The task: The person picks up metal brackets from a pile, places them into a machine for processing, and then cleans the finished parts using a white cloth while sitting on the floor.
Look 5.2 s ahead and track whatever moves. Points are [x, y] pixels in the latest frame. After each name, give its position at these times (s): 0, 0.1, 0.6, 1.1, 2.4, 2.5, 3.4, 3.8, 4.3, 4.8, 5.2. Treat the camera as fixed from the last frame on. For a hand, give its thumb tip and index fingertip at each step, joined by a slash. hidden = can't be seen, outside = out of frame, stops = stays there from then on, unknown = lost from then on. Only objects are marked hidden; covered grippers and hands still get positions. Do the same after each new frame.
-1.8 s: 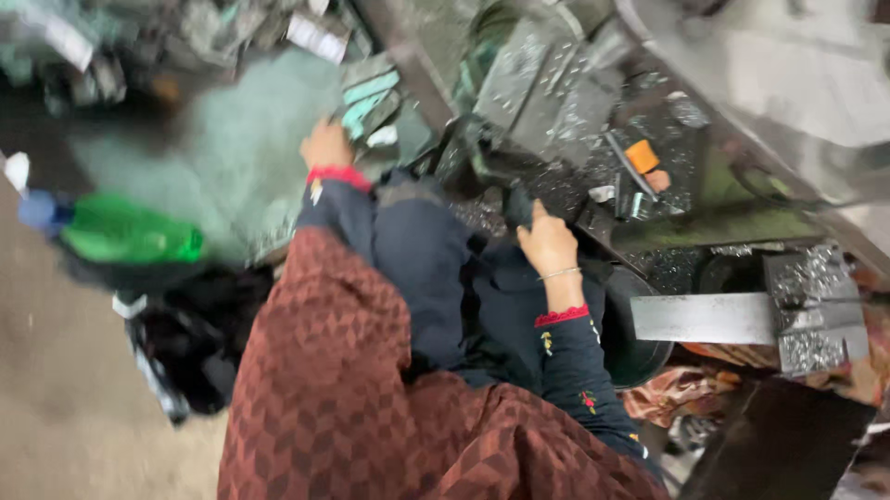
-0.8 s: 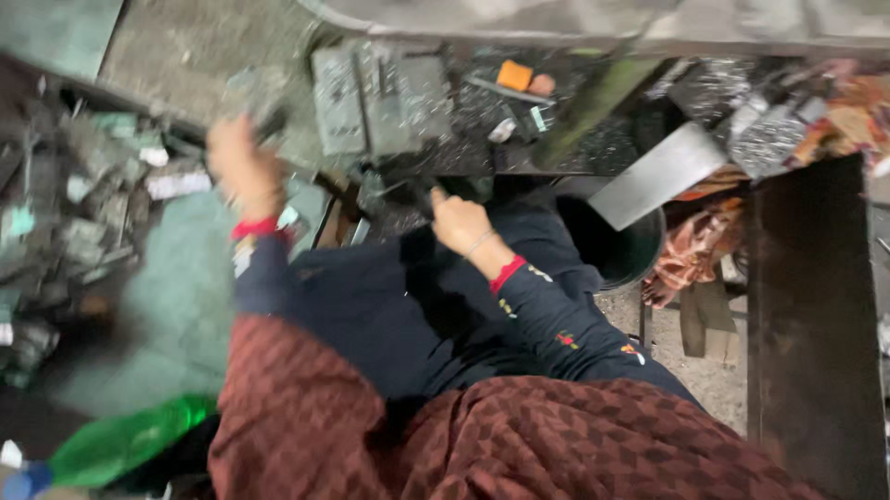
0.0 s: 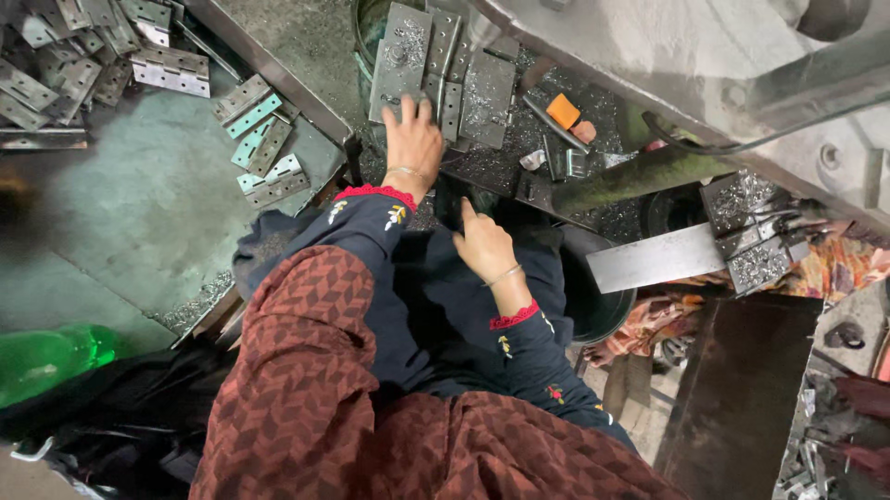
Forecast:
black machine lever handle: [453, 206] [452, 205] [446, 217] [445, 214] [440, 228] [441, 227] [442, 225] [452, 207] [453, 212] [472, 217] [472, 217]
steel hinge with holes: [442, 106] [442, 102] [441, 89] [445, 72] [444, 65] [445, 62] [455, 50] [447, 83] [447, 124] [473, 134] [462, 120]
left hand: [432, 138]/[427, 130] [432, 139]/[428, 134] [434, 120]/[429, 116] [435, 109]/[433, 106] [435, 101]/[430, 91] [434, 106]/[429, 95] [442, 96]/[438, 79] [436, 137]/[431, 129] [430, 155]/[424, 149] [423, 133]/[428, 122] [423, 110]/[426, 81]
right hand: [455, 236]/[465, 197] [455, 236]/[466, 196] [451, 258]/[465, 213] [455, 247]/[465, 205] [444, 263]/[460, 219] [445, 260]/[462, 217] [445, 262]/[461, 219] [459, 237]/[469, 194] [458, 239]/[471, 197] [472, 180]/[495, 155] [489, 147]/[494, 130]

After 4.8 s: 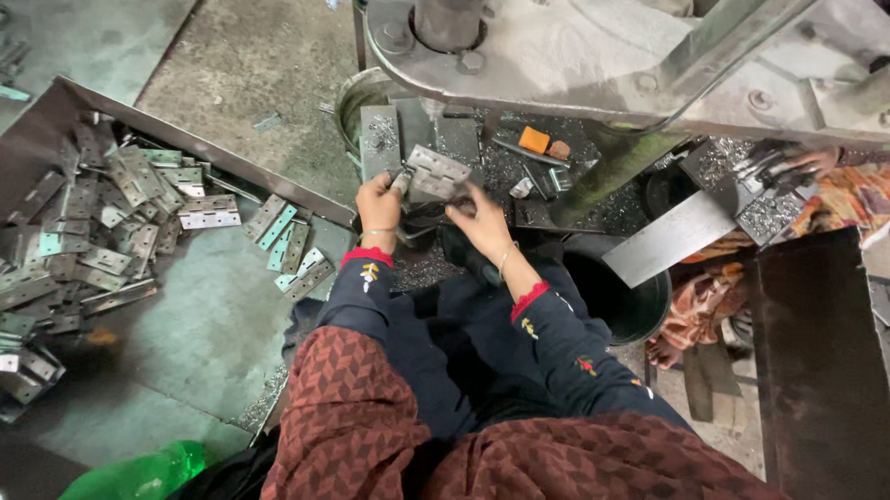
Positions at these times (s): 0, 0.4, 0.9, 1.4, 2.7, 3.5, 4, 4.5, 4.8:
black machine lever handle: [460, 247] [460, 247] [440, 243] [447, 251] [437, 266] [440, 271] [433, 265] [444, 246] [445, 244]
steel hinge with holes: [437, 172] [427, 163] [415, 153] [414, 142] [406, 125] [408, 121] stops
steel hinge with holes: [288, 246] [288, 246] [288, 246] [288, 246] [288, 246] [288, 246] [265, 265] [240, 285] [239, 304]
steel hinge with holes: [305, 274] [305, 274] [305, 274] [305, 274] [305, 274] [305, 274] [293, 278] [281, 282] [272, 310]
left hand: [398, 185]/[400, 175] [391, 166]/[387, 142] [415, 186]/[410, 183] [412, 176]/[407, 169] [405, 171]/[398, 164] [400, 168]/[396, 157] [291, 259]/[281, 253] [264, 318]/[248, 310] [260, 315]/[228, 306]
right hand: [451, 211]/[465, 184] [456, 179]/[454, 163] [451, 252]/[449, 219] [461, 278]/[460, 235] [454, 298]/[452, 254] [459, 298]/[457, 251] [449, 276]/[449, 243] [454, 266]/[452, 232] [455, 264]/[453, 229]

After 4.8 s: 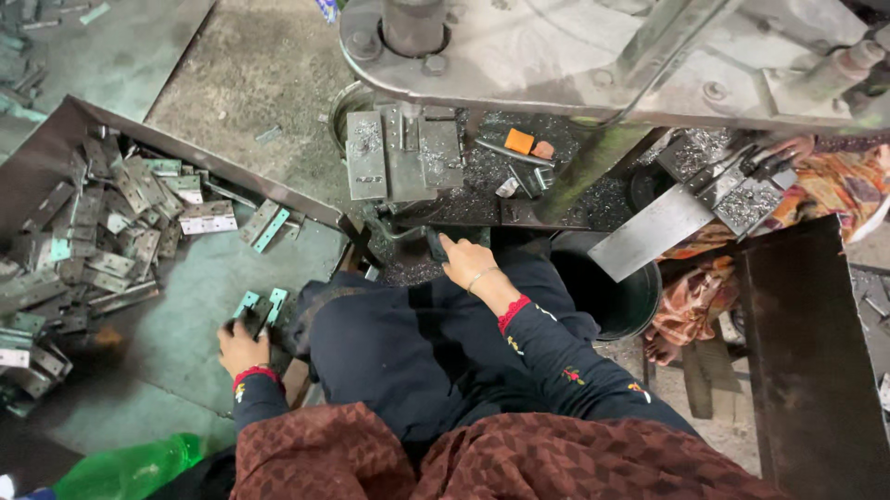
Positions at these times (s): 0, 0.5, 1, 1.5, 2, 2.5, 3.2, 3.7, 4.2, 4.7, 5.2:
black machine lever handle: [434, 246] [442, 247] [437, 249] [436, 247] [435, 251] [446, 275] [444, 263] [445, 267] [442, 263] [441, 253] [443, 254]
steel hinge with holes: [246, 310] [251, 314] [237, 290] [407, 169] [404, 164] [406, 156] [406, 150] [408, 153] [406, 156] [408, 157] [411, 149]
left hand: [265, 320]/[236, 311] [273, 322]/[245, 305] [252, 292]/[226, 271] [414, 205]/[414, 183] [417, 200]/[412, 196] [411, 192]/[406, 186] [404, 180]/[400, 176] [406, 185]/[403, 181] [408, 188]/[403, 184] [408, 194]/[405, 188] [408, 186]/[403, 180]
right hand: [445, 266]/[443, 233] [453, 266]/[449, 235] [448, 271]/[445, 238] [447, 268]/[442, 235] [446, 270]/[439, 237] [456, 298]/[454, 255] [456, 290]/[450, 246] [456, 294]/[449, 251] [454, 287]/[449, 247] [455, 275]/[450, 237] [459, 279]/[454, 239]

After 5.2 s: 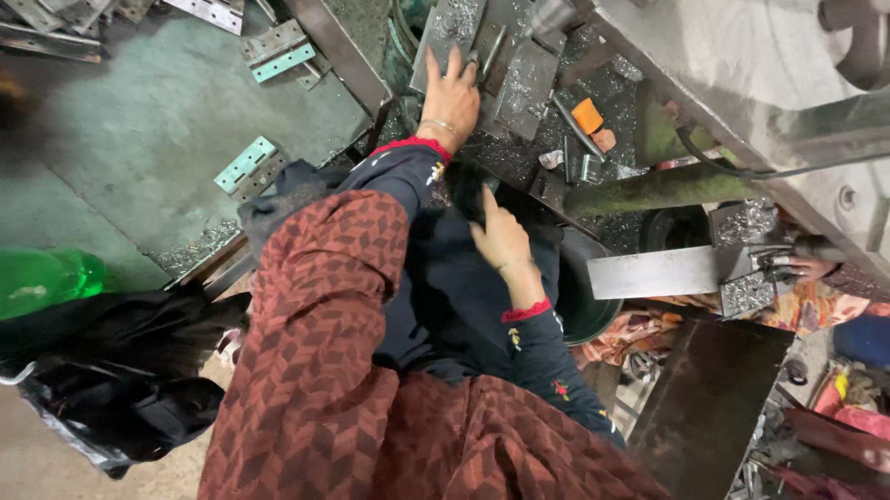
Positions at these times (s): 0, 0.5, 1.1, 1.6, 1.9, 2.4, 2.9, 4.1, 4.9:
black machine lever handle: [470, 194] [463, 204] [466, 201] [460, 206] [464, 203] [465, 205] [473, 192] [470, 188] [465, 221]
steel hinge with holes: [492, 56] [488, 40] [494, 35] [493, 34] [493, 34] [499, 33] [479, 96] [485, 102] [482, 74]
left hand: [470, 99]/[466, 87] [474, 88]/[469, 74] [472, 83]/[468, 69] [475, 79]/[472, 63] [473, 81]/[469, 66] [476, 78]/[474, 60] [462, 135]/[455, 128] [453, 111]/[459, 91] [464, 114]/[462, 97]
right hand: [473, 228]/[489, 185] [464, 235]/[483, 190] [468, 232]/[484, 187] [462, 240]/[481, 195] [466, 235]/[481, 191] [466, 239]/[485, 194] [477, 220]/[490, 178] [495, 136]/[499, 118] [461, 246]/[482, 199]

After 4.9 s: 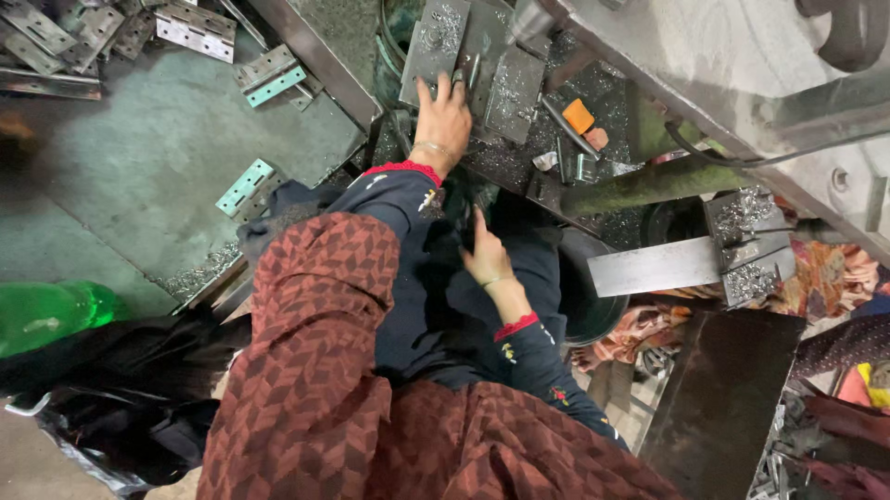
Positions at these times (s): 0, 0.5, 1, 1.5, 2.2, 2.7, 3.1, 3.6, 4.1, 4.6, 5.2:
black machine lever handle: [464, 222] [458, 219] [459, 219] [461, 209] [453, 205] [453, 205] [455, 207] [458, 207] [467, 206] [464, 199] [463, 214]
steel hinge with holes: [474, 76] [476, 59] [483, 43] [482, 33] [471, 39] [471, 39] [471, 39] [471, 39] [471, 39] hidden hidden
steel hinge with holes: [252, 190] [252, 190] [252, 190] [252, 190] [252, 190] [257, 186] [257, 180] [248, 144] [459, 94] [465, 94] [473, 64]
left hand: [458, 117]/[456, 100] [465, 97]/[461, 86] [469, 82]/[464, 72] [467, 81]/[461, 66] [390, 93]/[380, 74] [241, 205]/[236, 197] [250, 208]/[223, 186] [231, 148]/[215, 123] [469, 144]/[467, 130] [448, 136]/[442, 129] [458, 113]/[454, 103]
right hand: [461, 248]/[480, 200] [458, 245]/[478, 202] [459, 252]/[477, 206] [462, 240]/[476, 196] [462, 232]/[477, 191] [457, 230]/[467, 189] [460, 228]/[472, 187] [461, 228]/[476, 190] [466, 228]/[480, 188] [465, 228]/[479, 186] [459, 245]/[475, 200]

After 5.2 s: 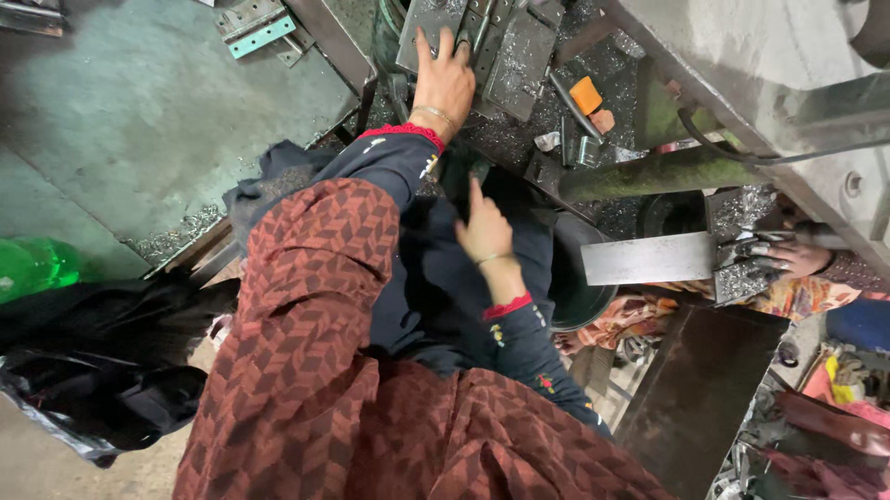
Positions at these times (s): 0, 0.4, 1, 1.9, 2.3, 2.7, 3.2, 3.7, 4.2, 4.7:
black machine lever handle: [460, 189] [462, 178] [457, 185] [453, 203] [461, 178] [467, 179] [471, 171] [471, 171] [463, 170] [462, 177]
steel hinge with holes: [481, 31] [487, 22] [482, 18] [493, 9] [487, 30] [473, 81] [482, 85] [483, 73] [482, 49] [483, 32]
left hand: [462, 82]/[459, 71] [467, 70]/[465, 62] [464, 53]/[461, 44] [475, 53]/[473, 38] [464, 85]/[462, 73] [455, 109]/[450, 93] [453, 55]/[439, 58] [440, 58]/[444, 31] [467, 88]/[463, 73] [467, 73]/[465, 59]
right hand: [454, 221]/[474, 175] [461, 213]/[483, 168] [458, 217]/[476, 172] [447, 231]/[467, 184] [460, 206]/[481, 163] [464, 206]/[483, 162] [489, 159]/[513, 129] [501, 109]/[508, 92] [470, 199]/[483, 158] [464, 211]/[482, 170]

